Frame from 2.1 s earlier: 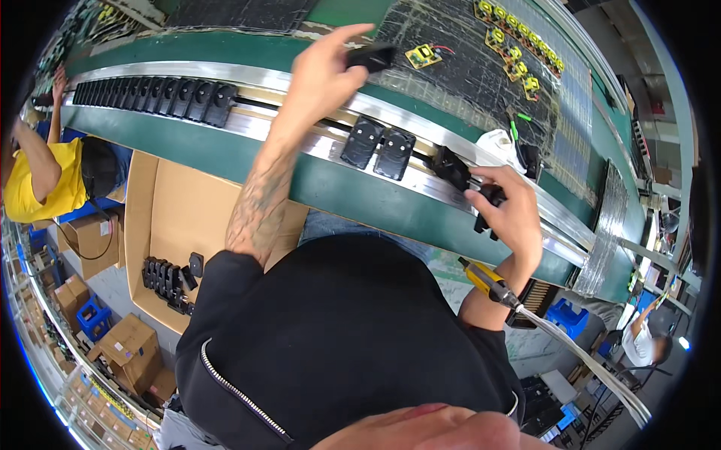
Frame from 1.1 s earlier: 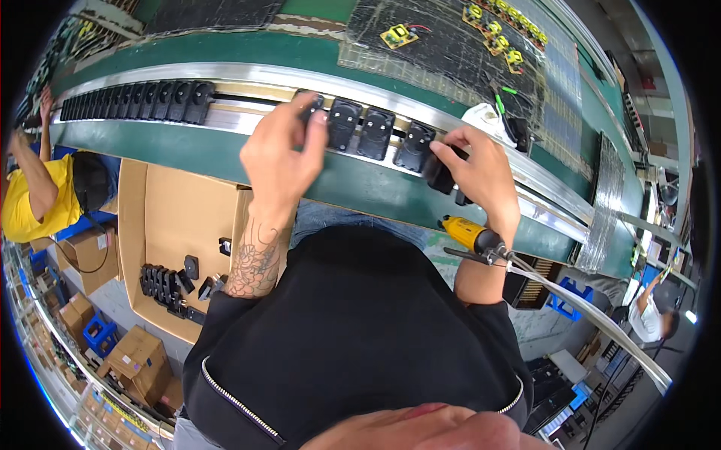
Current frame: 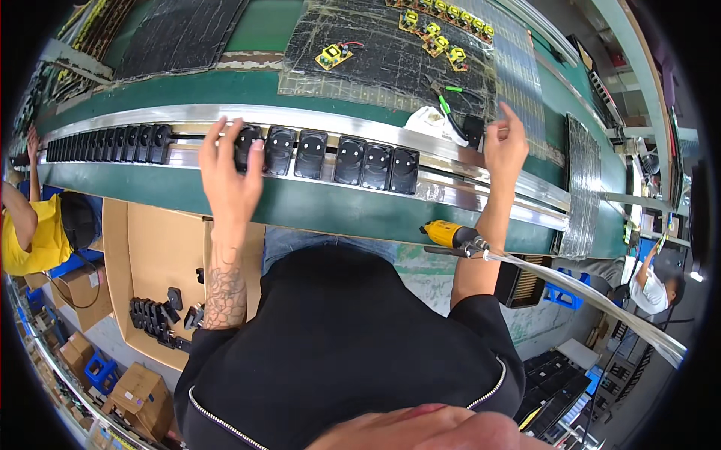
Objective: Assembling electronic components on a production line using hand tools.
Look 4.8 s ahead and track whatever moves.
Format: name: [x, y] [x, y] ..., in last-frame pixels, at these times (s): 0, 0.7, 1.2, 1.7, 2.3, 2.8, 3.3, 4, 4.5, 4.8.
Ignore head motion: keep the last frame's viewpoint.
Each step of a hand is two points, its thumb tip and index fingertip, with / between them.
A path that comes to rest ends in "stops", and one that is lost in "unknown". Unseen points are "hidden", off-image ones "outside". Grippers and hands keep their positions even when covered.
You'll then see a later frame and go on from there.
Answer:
black plastic housing: [248, 148] [283, 149] [297, 152] [297, 152] [297, 152] [297, 152] [297, 152] [297, 154] [323, 151] [332, 157]
black plastic housing: [279, 151] [311, 152] [331, 155] stops
black plastic housing: [311, 154] [338, 157] [357, 160] stops
black plastic housing: [474, 130] [461, 183] [453, 188] [466, 188] stops
black plastic housing: hidden hidden hidden hidden [271, 202] [436, 148] [345, 147] [472, 196] [486, 191] [492, 197]
black plastic housing: hidden hidden hidden hidden [267, 227] [266, 166] [182, 138] [173, 141] stops
left hand: [257, 146]/[244, 123] [276, 160]/[269, 137] [288, 187]/[280, 157] [180, 291]/[157, 293] [289, 216]/[289, 192] [291, 187]/[288, 135] [206, 131]/[181, 108] [280, 147]/[279, 137] [309, 168]/[306, 144] [321, 186]/[318, 158]
right hand: [491, 129]/[496, 110] [465, 190]/[469, 186] [479, 171]/[480, 168] [524, 145]/[516, 146] [396, 178]/[404, 119] [459, 144]/[457, 121] [364, 130]/[357, 121] [482, 181]/[486, 174] [520, 176]/[519, 172] [530, 184]/[529, 177]

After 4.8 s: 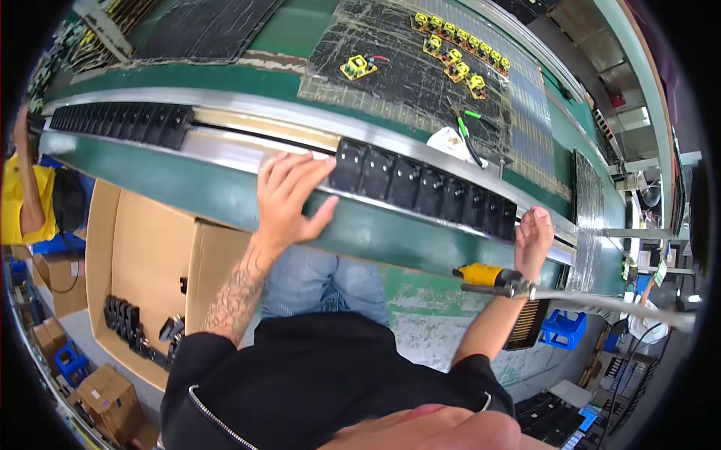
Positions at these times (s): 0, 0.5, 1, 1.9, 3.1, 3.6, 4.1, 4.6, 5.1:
black plastic housing: [349, 166] [349, 165] [349, 165] [349, 165] [349, 165] [350, 169] [398, 181] stops
black plastic housing: [377, 174] [377, 174] [377, 174] [377, 174] [377, 174] [380, 181] [424, 194] stops
green and yellow circuit board: [358, 67] [358, 67] [358, 67] [356, 55] [420, 83] [338, 64] [394, 97] [420, 115] [430, 125]
bunch of yellow circuit boards: [464, 39] [464, 39] [470, 52] [453, 73] stops
left hand: [332, 197]/[334, 165] [343, 106]/[350, 96] [453, 38]/[435, 37] [350, 60]/[345, 46] [411, 85]/[417, 84] [326, 69]/[338, 53] [386, 103]/[396, 78] [411, 109]/[420, 95] [421, 127]/[428, 100]
right hand: [542, 212]/[541, 205] [497, 69]/[507, 59] [480, 74]/[492, 68] [410, 131]/[387, 117] [449, 129]/[445, 112] [366, 191]/[353, 154] [437, 178]/[432, 158] [428, 173]/[421, 167] [427, 177]/[421, 167]

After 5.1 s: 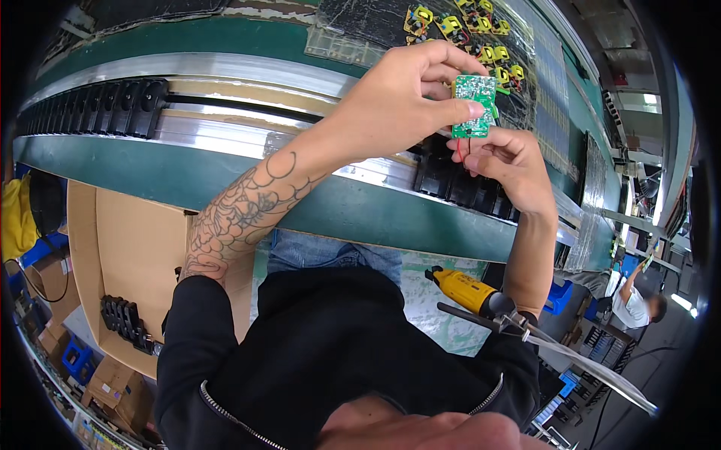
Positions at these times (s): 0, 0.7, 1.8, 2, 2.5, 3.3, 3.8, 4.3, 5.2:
yellow pneumatic tool: [470, 292] [470, 292] [476, 295] [479, 287] [505, 170] [498, 166] [458, 254] stops
green and yellow circuit board: [473, 107] [459, 112] [457, 117] [452, 102] [454, 105] [449, 107] [461, 117] [480, 126] [477, 131]
left hand: [472, 115]/[479, 80] [459, 120]/[463, 87] [443, 121]/[441, 88] [441, 101]/[436, 90] [440, 107]/[437, 85] [437, 109]/[435, 86] [449, 123]/[452, 95] [461, 136]/[472, 107] [460, 141]/[465, 114]
right hand: [461, 163]/[456, 152] [442, 152]/[444, 150] [496, 317]/[489, 281] [456, 325]/[469, 287] [491, 150]/[516, 132] [479, 149]/[500, 134] [521, 240]/[510, 192] [463, 159]/[463, 156] [516, 208]/[514, 185]

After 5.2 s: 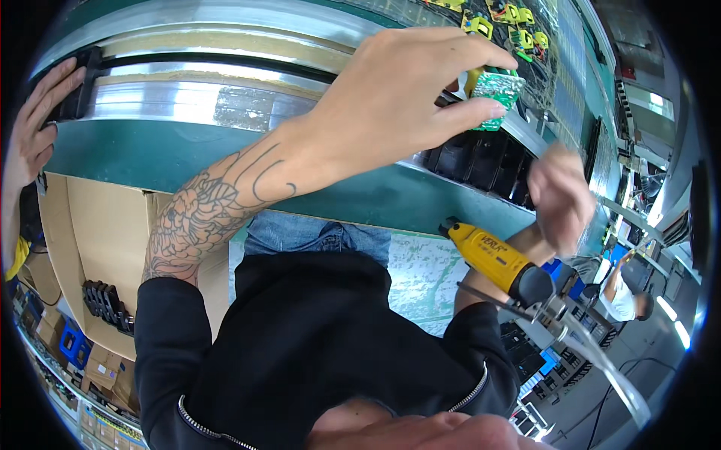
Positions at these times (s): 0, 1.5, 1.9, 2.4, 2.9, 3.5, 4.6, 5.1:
yellow pneumatic tool: [499, 262] [536, 161] [541, 164] [463, 296] stops
black plastic housing: [442, 155] [442, 155] [442, 155] [461, 138] [223, 67] hidden [193, 67] [193, 67]
green and yellow circuit board: [496, 98] [489, 89] [487, 87] [454, 70] outside outside stops
green and yellow circuit board: hidden hidden hidden outside outside outside [522, 82] [494, 80]
left hand: [483, 109]/[491, 74] [478, 98]/[475, 63] [479, 99]/[476, 63] [455, 178]/[474, 168] [229, 103]/[213, 93] [413, 10]/outside [521, 68]/[538, 46] [490, 67]/[505, 51]
right hand: [541, 204]/[543, 175] [531, 142]/[561, 118] [548, 158]/[578, 128] [507, 297]/[500, 250] [484, 229]/[467, 217] [523, 233]/[522, 224] [482, 125]/[483, 114] [466, 115]/[468, 107]

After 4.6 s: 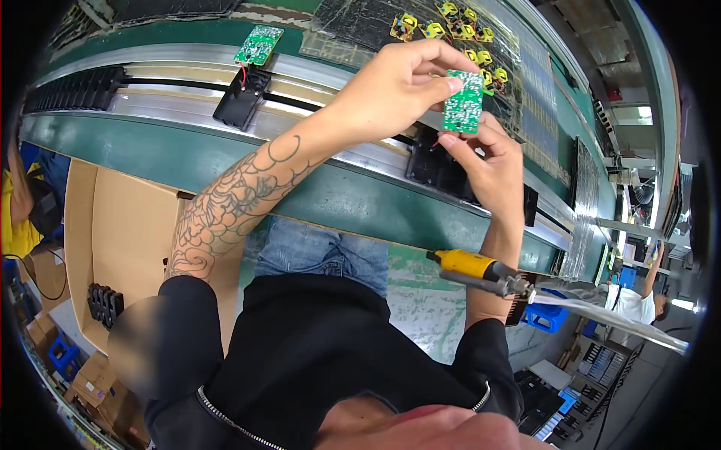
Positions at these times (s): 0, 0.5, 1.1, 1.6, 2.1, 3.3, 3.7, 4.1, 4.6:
yellow pneumatic tool: [471, 267] [471, 267] [471, 267] [474, 264] [487, 159] [485, 154] [484, 211] [434, 327] [434, 327]
green and yellow circuit board: [463, 102] [448, 108] [445, 112] [430, 102] [424, 101] [423, 101] [432, 104] [456, 115] [453, 113]
left hand: [455, 90]/[469, 73] [440, 97]/[452, 84] [438, 106]/[451, 86] [421, 110]/[430, 78] [414, 109]/[422, 76] [413, 109]/[422, 78] [415, 111]/[428, 81] [444, 116]/[463, 90] [440, 116]/[457, 88]
right hand: [445, 144]/[445, 137] [434, 141]/[436, 135] [431, 143]/[433, 135] [498, 291]/[491, 263] [471, 151]/[499, 121] [477, 146]/[501, 124] [485, 211]/[514, 163] [450, 152]/[453, 147] [448, 151]/[450, 149]

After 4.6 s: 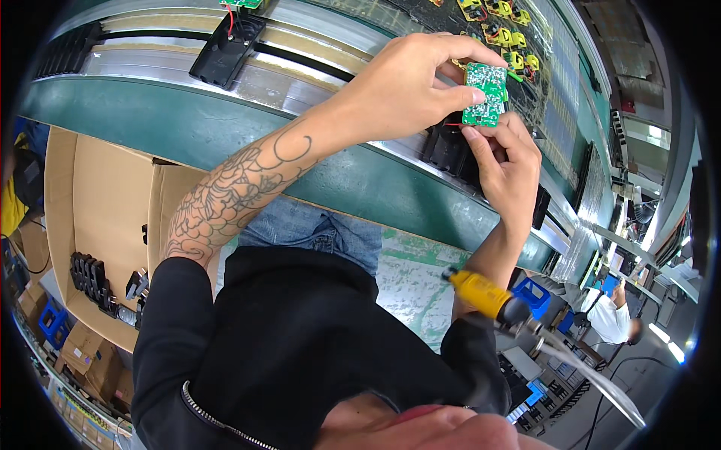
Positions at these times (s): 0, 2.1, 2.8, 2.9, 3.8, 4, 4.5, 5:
yellow pneumatic tool: [487, 297] [521, 148] [491, 260] [513, 228] stops
black plastic housing: [443, 143] [443, 143] [447, 135] [447, 134] [238, 51] stops
green and yellow circuit board: [484, 94] hidden [456, 78] [464, 92] outside stops
green and yellow circuit board: outside outside outside outside [460, 0] [464, 2] [585, 105] [576, 90]
right hand: [470, 134]/[472, 132] [533, 129]/[553, 118] [507, 293]/[515, 241] [536, 297]/[526, 247] [531, 219]/[530, 209] [537, 227]/[535, 219] [556, 147]/[568, 120] [544, 120]/[552, 117]

